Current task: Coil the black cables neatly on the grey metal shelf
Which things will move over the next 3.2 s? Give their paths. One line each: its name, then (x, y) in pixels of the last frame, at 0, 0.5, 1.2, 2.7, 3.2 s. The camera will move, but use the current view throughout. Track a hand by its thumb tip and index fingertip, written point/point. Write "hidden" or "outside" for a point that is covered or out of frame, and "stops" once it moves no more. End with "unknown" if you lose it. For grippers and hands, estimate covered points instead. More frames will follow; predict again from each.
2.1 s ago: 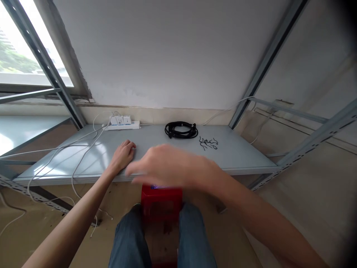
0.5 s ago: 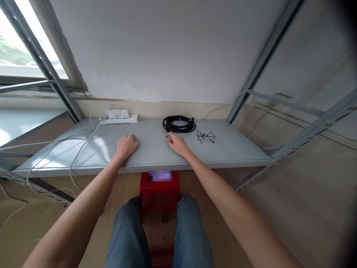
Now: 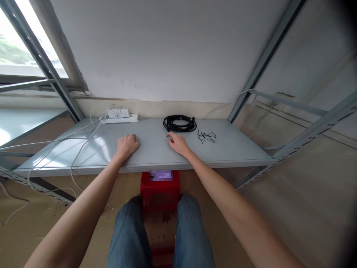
coiled black cable: hidden hidden hidden (178, 116) (171, 94)
right hand: (171, 141)/(166, 138) (170, 141)/(166, 138) (170, 140)/(167, 141) (178, 117)/(177, 116) (180, 85)/(178, 87)

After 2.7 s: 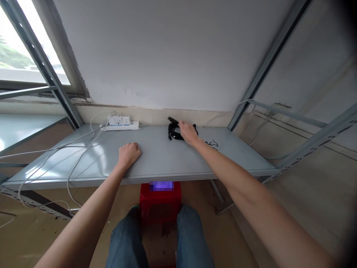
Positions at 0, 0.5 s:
coiled black cable: (180, 124) (174, 103)
right hand: (180, 126)/(179, 125) (184, 96)/(182, 97)

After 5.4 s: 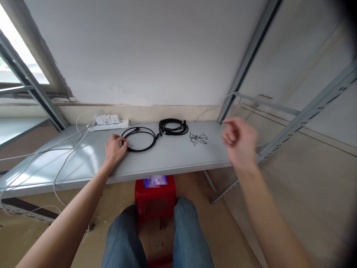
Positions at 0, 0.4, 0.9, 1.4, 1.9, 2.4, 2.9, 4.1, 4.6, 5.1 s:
black twist tie: hidden hidden hidden hidden hidden hidden (189, 137) (158, 137) stops
left hand: (126, 142)/(127, 144) (128, 142)/(129, 143) (128, 142)/(128, 143) (127, 141)/(127, 142) (127, 141)/(128, 142) (128, 141)/(128, 143) (128, 141)/(129, 142) (138, 146)/(137, 147) (142, 149)/(140, 150) (144, 151)/(143, 150)
right hand: (218, 125)/(210, 127) (192, 138)/(193, 138) (189, 137)/(190, 136) (193, 136)/(191, 136) (193, 136)/(191, 137) (191, 135)/(191, 136) (190, 135)/(190, 136) (160, 138)/(156, 139) stops

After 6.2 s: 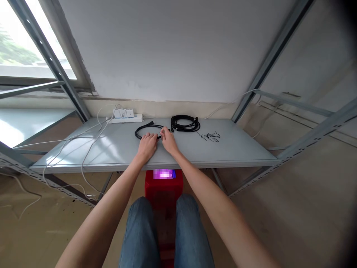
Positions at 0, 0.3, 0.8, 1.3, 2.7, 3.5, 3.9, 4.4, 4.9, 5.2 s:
right hand: (161, 133)/(160, 134) (160, 135)/(158, 136) (159, 136)/(157, 140) (159, 135)/(158, 138) (161, 136)/(157, 136) (159, 136)/(159, 138) (158, 135)/(159, 138) (163, 137)/(157, 134) (160, 140)/(156, 136) (159, 139)/(156, 137)

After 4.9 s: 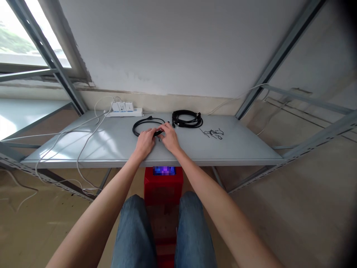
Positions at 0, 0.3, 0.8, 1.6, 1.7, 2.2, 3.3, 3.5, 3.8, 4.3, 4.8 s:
right hand: (161, 135)/(157, 132) (160, 135)/(157, 132) (164, 137)/(155, 131) (158, 134)/(154, 131) (157, 133)/(154, 131) (158, 134)/(151, 130) (156, 132)/(156, 133) (157, 132)/(155, 133) (158, 133)/(154, 133) (167, 128)/(161, 127) (162, 126)/(162, 137)

